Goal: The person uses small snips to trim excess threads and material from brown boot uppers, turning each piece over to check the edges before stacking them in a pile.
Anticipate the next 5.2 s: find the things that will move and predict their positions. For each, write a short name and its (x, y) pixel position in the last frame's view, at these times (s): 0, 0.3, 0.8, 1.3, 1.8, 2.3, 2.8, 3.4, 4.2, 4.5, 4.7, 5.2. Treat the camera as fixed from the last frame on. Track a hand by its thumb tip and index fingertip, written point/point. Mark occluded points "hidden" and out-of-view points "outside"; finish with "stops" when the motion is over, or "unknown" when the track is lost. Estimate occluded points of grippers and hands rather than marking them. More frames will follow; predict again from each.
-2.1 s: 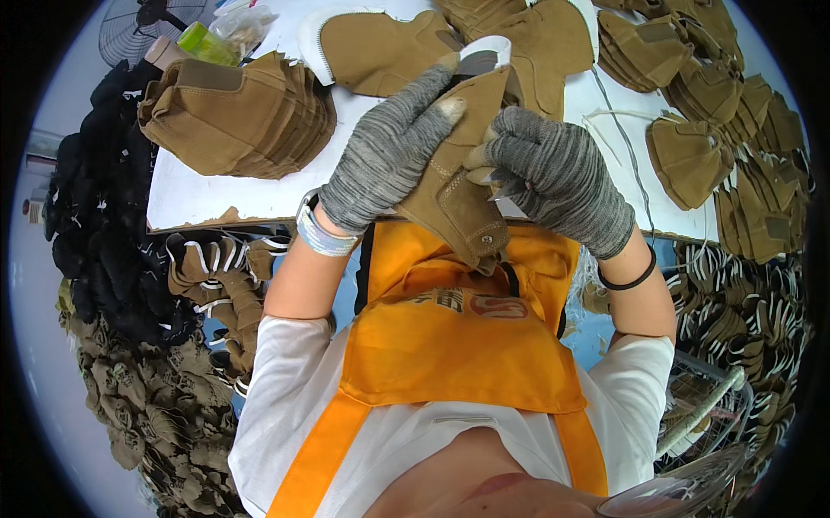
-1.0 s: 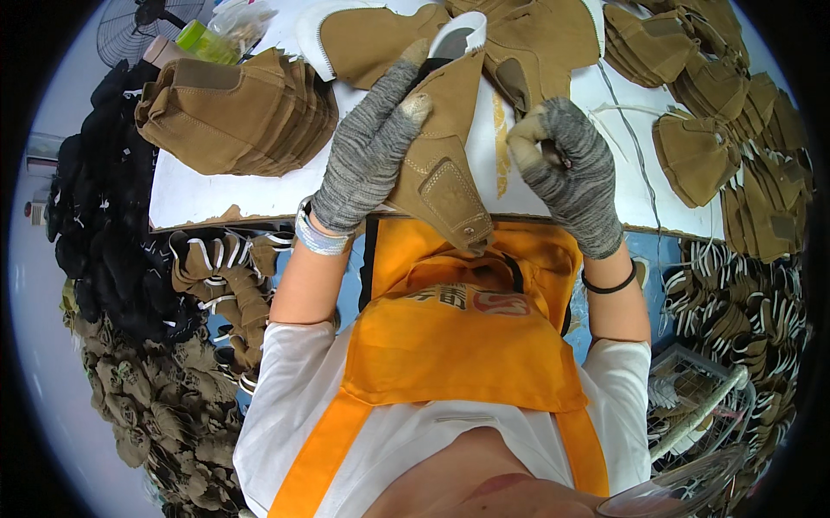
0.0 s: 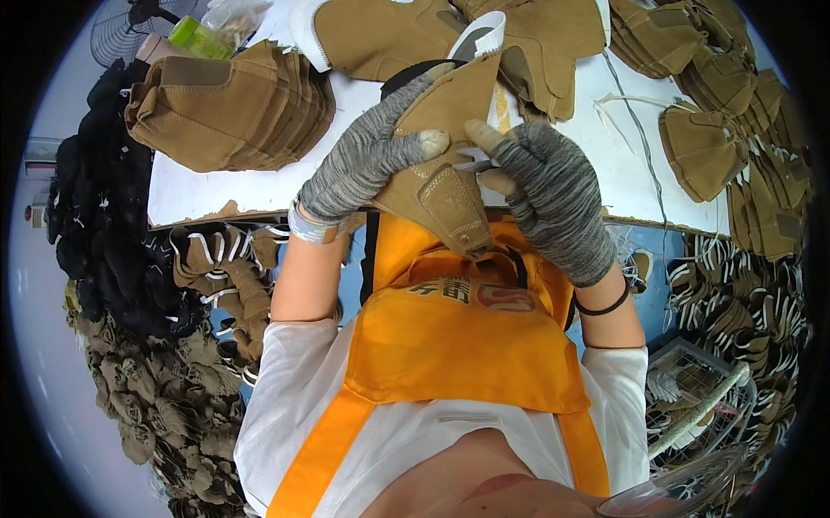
brown boot upper with white edging: (450, 155) (442, 156) (443, 146) (438, 147) (436, 148) (431, 149) (429, 153) (433, 155) (428, 151) (424, 150) (428, 147) (397, 111)
small pink-handled thread snips: (477, 159) (456, 162) (455, 151) (451, 145) (447, 147) (436, 149) (427, 150) (435, 156) (419, 155) (449, 126) (474, 130) (544, 154)
left hand: (451, 139)/(445, 80) (442, 139)/(450, 79) (439, 134)/(447, 86) (433, 119)/(449, 83) (433, 124)/(451, 82) (424, 121)/(449, 86) (419, 127)/(438, 87) (423, 129)/(442, 85) (414, 130)/(437, 91) (403, 124)/(426, 86) (402, 122)/(422, 82) (320, 94)/(382, 65)
right hand: (483, 176)/(478, 125) (479, 175)/(451, 132) (486, 154)/(463, 133) (494, 147)/(462, 135) (483, 151)/(456, 137) (458, 154)/(452, 141) (465, 154)/(436, 142) (481, 152)/(436, 135) (458, 155)/(436, 147) (479, 139)/(453, 119) (489, 145)/(477, 112) (505, 168)/(494, 131)

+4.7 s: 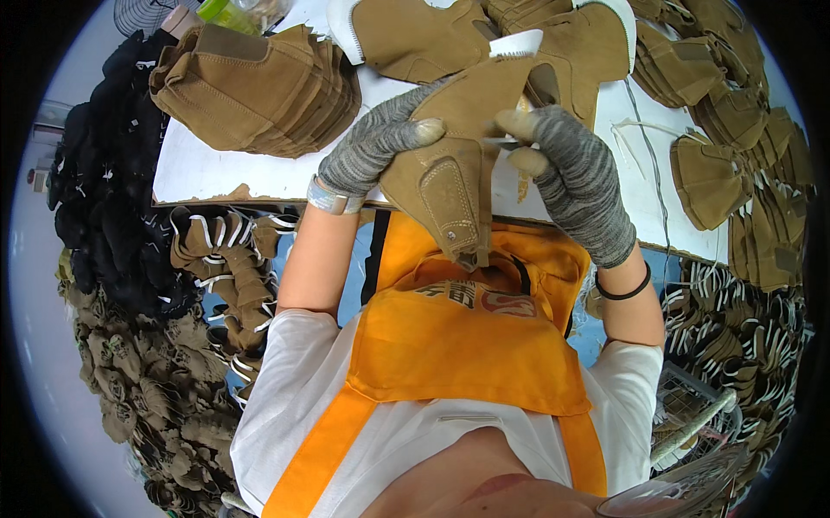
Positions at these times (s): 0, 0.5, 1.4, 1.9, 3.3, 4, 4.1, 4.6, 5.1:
brown boot upper with white edging: (456, 153) (426, 114) (456, 124) (420, 80) (478, 49) (477, 55) (484, 55) (492, 59) (496, 64)
small pink-handled thread snips: (506, 141) (566, 171) (575, 171) (561, 173) (564, 161) (559, 150) (562, 149) (565, 156) (582, 156)
left hand: (438, 125)/(454, 89) (354, 87)/(418, 67) (426, 112)/(424, 83) (345, 73)/(369, 41) (390, 47)/(419, 19) (391, 51)/(419, 32) (391, 47)/(422, 31) (394, 46)/(425, 30) (405, 54)/(436, 35)
right hand: (517, 158)/(510, 125) (531, 181)/(520, 144) (550, 168)/(530, 151) (548, 175)/(515, 160) (557, 180)/(558, 162) (550, 161)/(561, 152) (555, 158)/(561, 153) (545, 161)/(556, 152) (588, 165)/(579, 155)

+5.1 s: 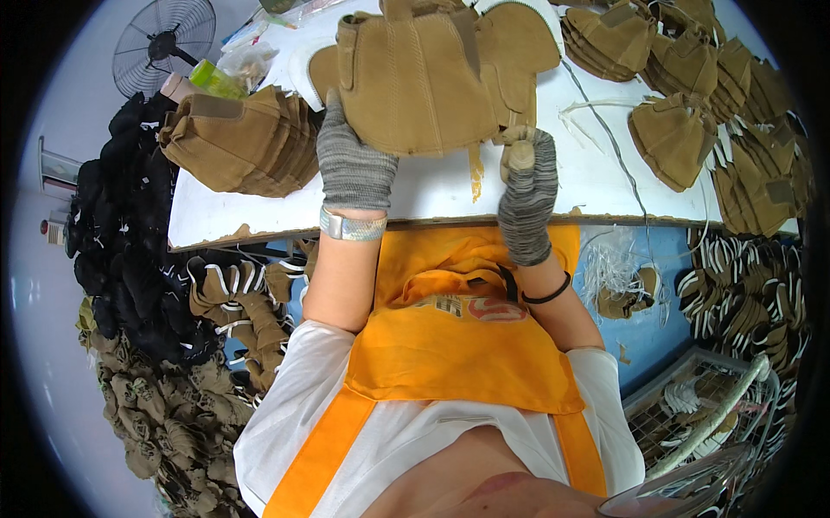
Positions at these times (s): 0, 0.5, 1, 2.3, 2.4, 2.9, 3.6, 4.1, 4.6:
brown boot upper with white edging: (415, 84) (398, 103) (407, 122) (165, 111) (158, 117) (166, 115) (179, 131) (200, 122) (198, 133)
small pink-handled thread snips: (508, 140) (499, 134) (499, 137) hidden hidden hidden hidden hidden (437, 93)
left hand: (337, 95)/(362, 73) (320, 106)/(323, 67) (313, 109)/(346, 77) (165, 153)/(148, 136) (132, 173)/(130, 156) (124, 165)/(125, 142) (132, 154)/(130, 131) (217, 118)/(169, 105) (224, 150)/(156, 163)
right hand: (514, 146)/(508, 141) (532, 140)/(506, 140) (484, 163)/(471, 151) (172, 37)/(177, 35) (150, 45)/(153, 44) (178, 24)/(185, 35) (188, 46)/(205, 33) (217, 96)/(219, 87) (437, 89)/(420, 65)

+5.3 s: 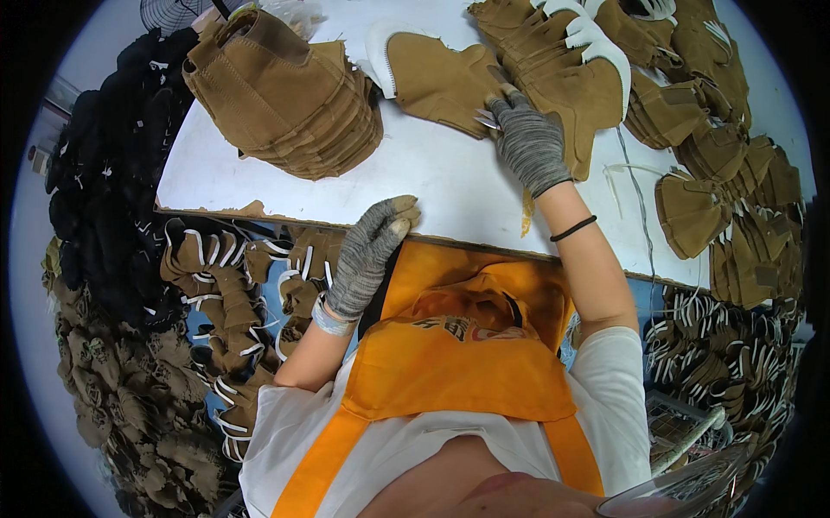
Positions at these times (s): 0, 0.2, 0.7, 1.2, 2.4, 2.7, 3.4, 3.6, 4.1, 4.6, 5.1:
small pink-handled thread snips: (490, 122) (488, 120) (521, 153) (511, 175) (525, 167) (521, 168) (575, 204) (568, 204) (550, 197) (613, 197) (679, 226)
brown boot upper with white edging: (441, 82) (453, 79) (454, 76) (522, 132) (533, 147) (530, 147) (500, 131) (503, 121) (544, 151) (588, 171) (698, 178)
brown boot upper with white edging: hidden hidden hidden hidden hidden hidden hidden hidden hidden (450, 82) (467, 101)
left hand: (405, 222)/(409, 203) (413, 193)/(409, 167) (436, 103)/(406, 80) (469, 145)/(462, 136) (473, 161)/(462, 150) (473, 163)/(466, 152) (432, 137)/(429, 116) (428, 131)/(419, 100) (433, 119)/(432, 98) (435, 93)/(445, 87) (436, 101)/(403, 75)
right hand: (503, 125)/(493, 93) (496, 125)/(506, 98) (507, 149)/(518, 141) (500, 172)/(503, 154) (497, 178)/(500, 167) (493, 180)/(495, 170) (548, 196)/(552, 181) (547, 191)/(548, 186) (524, 198)/(537, 204) (592, 188)/(584, 203) (672, 208)/(664, 239)

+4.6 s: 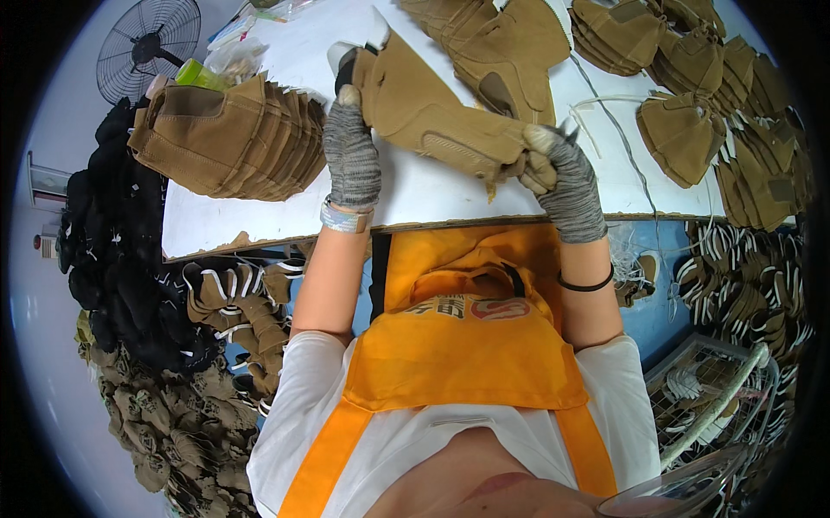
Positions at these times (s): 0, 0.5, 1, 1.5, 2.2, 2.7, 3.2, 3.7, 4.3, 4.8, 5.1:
small pink-handled thread snips: (568, 135) (656, 146) (681, 123) (647, 144) (594, 176) (606, 172) (630, 174) (568, 168) (588, 153) (563, 162) (565, 158)
brown boot upper with white edging: (434, 117) (555, 71) (533, 115) (535, 137) (545, 154) (552, 157) (532, 135) (479, 142) (473, 154) (483, 168) (481, 177)
brown boot upper with white edging: (363, 75) (395, 86) (399, 95) stops
left hand: (349, 91)/(364, 81) (363, 96)/(329, 83) (525, 188)/(522, 136) (537, 148)/(551, 153) (573, 198)/(567, 165) (573, 200)/(566, 170) (488, 132)/(528, 123) (522, 194)/(509, 153) (472, 163)/(485, 136) (505, 182)/(487, 121) (520, 187)/(517, 133)
right hand: (540, 131)/(537, 150) (641, 128)/(642, 166) (655, 107)/(635, 110) (661, 150)/(634, 135) (588, 185)/(605, 166) (607, 181)/(609, 167) (609, 163)/(613, 149) (577, 166)/(575, 156) (561, 141)/(571, 144) (532, 167)/(534, 153) (535, 164)/(533, 163)

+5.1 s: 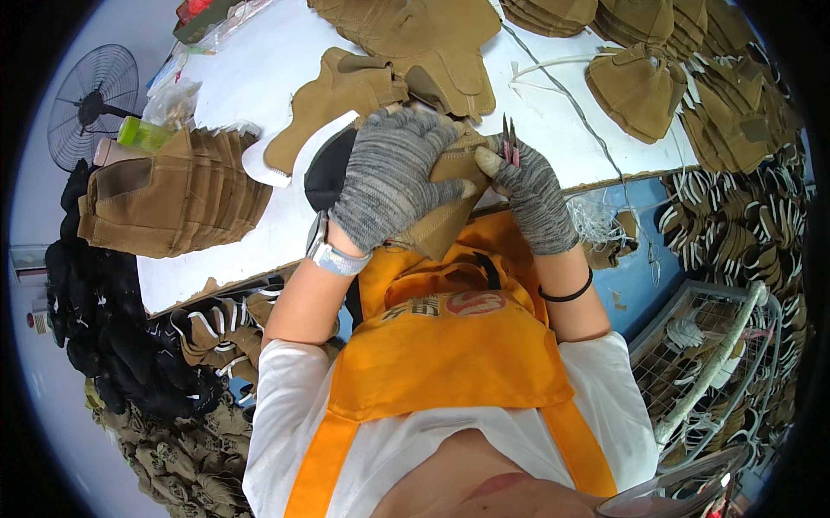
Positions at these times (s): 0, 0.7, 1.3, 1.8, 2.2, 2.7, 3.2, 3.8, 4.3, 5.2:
small pink-handled thread snips: (510, 142) (491, 171) (489, 147) (550, 142) (493, 155) (532, 141) (509, 145) (503, 155) (487, 152) (479, 152)
brown boot upper with white edging: (421, 181) (422, 195) (422, 195) (427, 193) (426, 195) stops
left hand: (463, 184)/(451, 128) (453, 166)/(450, 139) (459, 168)/(453, 132) (465, 166)/(452, 135) (467, 169)/(456, 136) (472, 177)/(462, 142) stops
right hand: (477, 156)/(477, 154) (489, 177)/(494, 163) (473, 157)/(489, 148) (520, 148)/(530, 143) (492, 162)/(497, 150) (516, 146)/(520, 137) (505, 147)/(501, 129) (507, 161)/(506, 130) (500, 164)/(485, 131) (495, 162)/(483, 136)

